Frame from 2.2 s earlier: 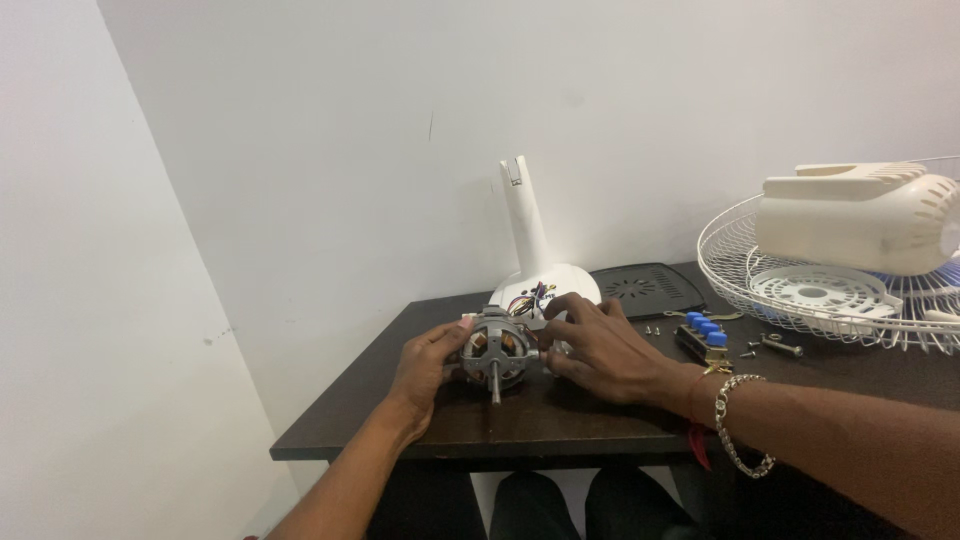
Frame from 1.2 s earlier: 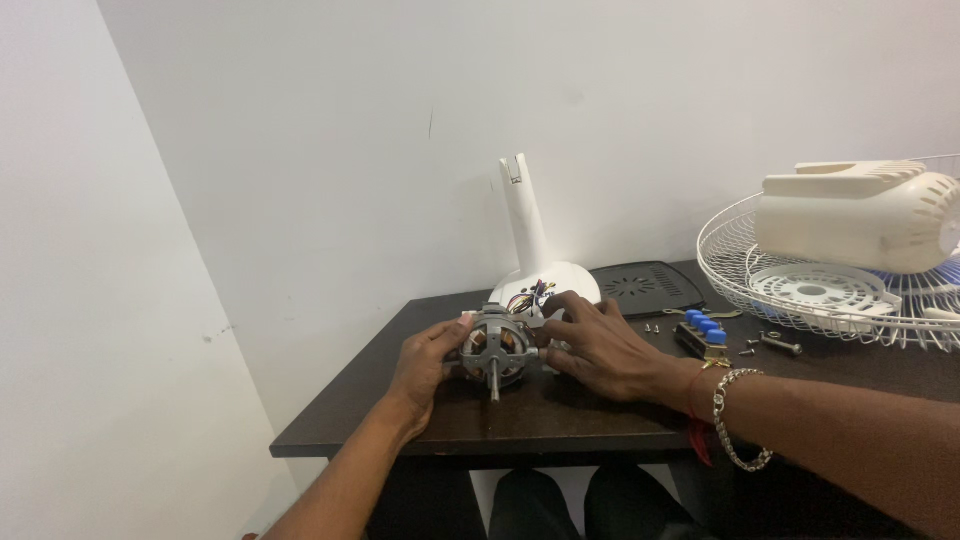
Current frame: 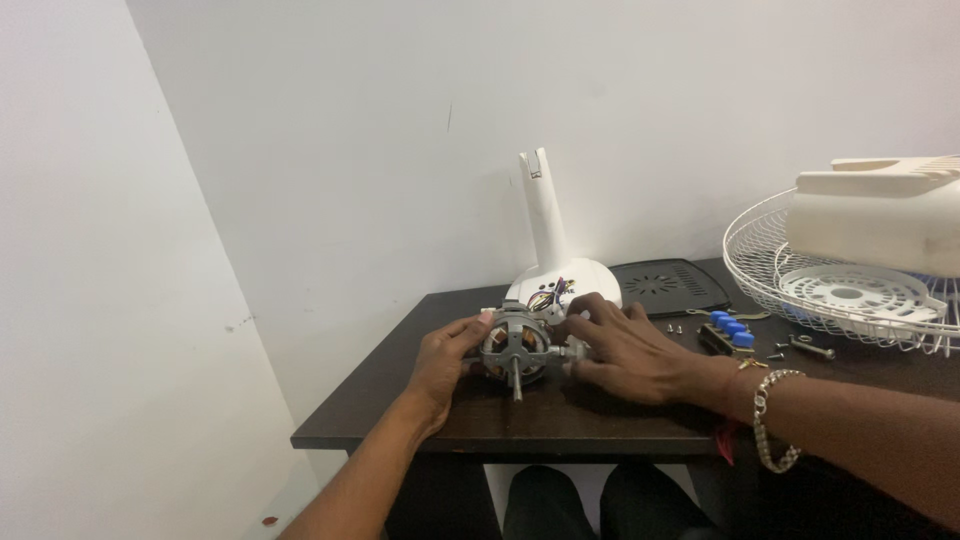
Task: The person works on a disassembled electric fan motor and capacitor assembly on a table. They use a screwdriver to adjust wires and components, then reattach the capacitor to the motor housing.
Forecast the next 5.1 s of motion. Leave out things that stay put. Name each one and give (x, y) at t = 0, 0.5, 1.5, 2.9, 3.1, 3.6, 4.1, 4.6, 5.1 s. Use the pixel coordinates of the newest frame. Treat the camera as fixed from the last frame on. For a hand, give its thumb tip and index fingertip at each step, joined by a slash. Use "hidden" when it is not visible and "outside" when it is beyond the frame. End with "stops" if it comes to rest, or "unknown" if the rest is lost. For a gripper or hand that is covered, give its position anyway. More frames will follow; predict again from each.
right hand: (568, 366)/(561, 344) (567, 369)/(570, 346) (563, 367)/(563, 359) (570, 373)/(560, 338) (568, 368)/(565, 346) (562, 361)/(563, 348) (562, 359)/(566, 350) (562, 355)/(569, 352) (600, 280)/(603, 280)

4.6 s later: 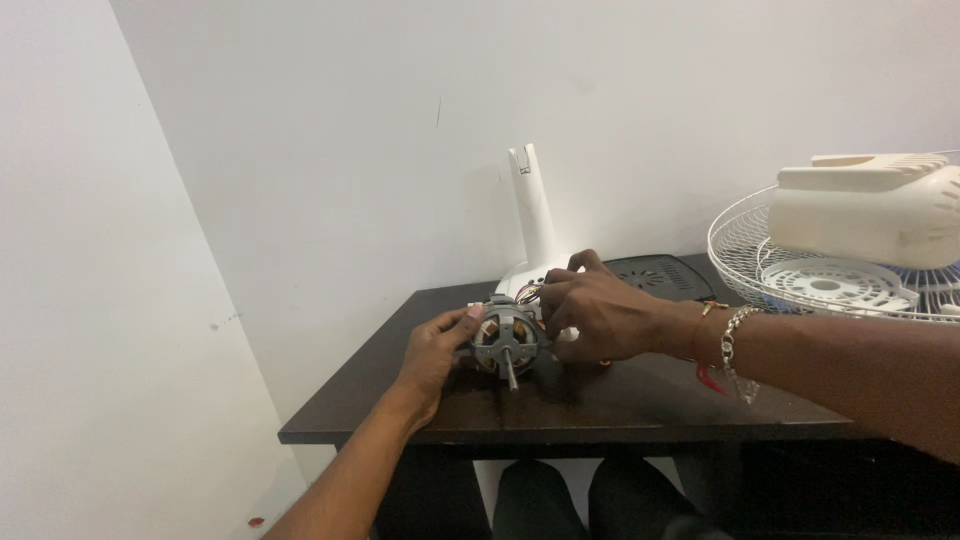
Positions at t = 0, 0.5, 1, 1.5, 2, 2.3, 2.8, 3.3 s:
right hand: (553, 351)/(559, 347) (590, 276)/(594, 275) (571, 338)/(574, 319) (550, 361)/(556, 338) (552, 365)/(553, 340) (553, 362)/(551, 345) (558, 351)/(553, 344) (547, 355)/(555, 346)

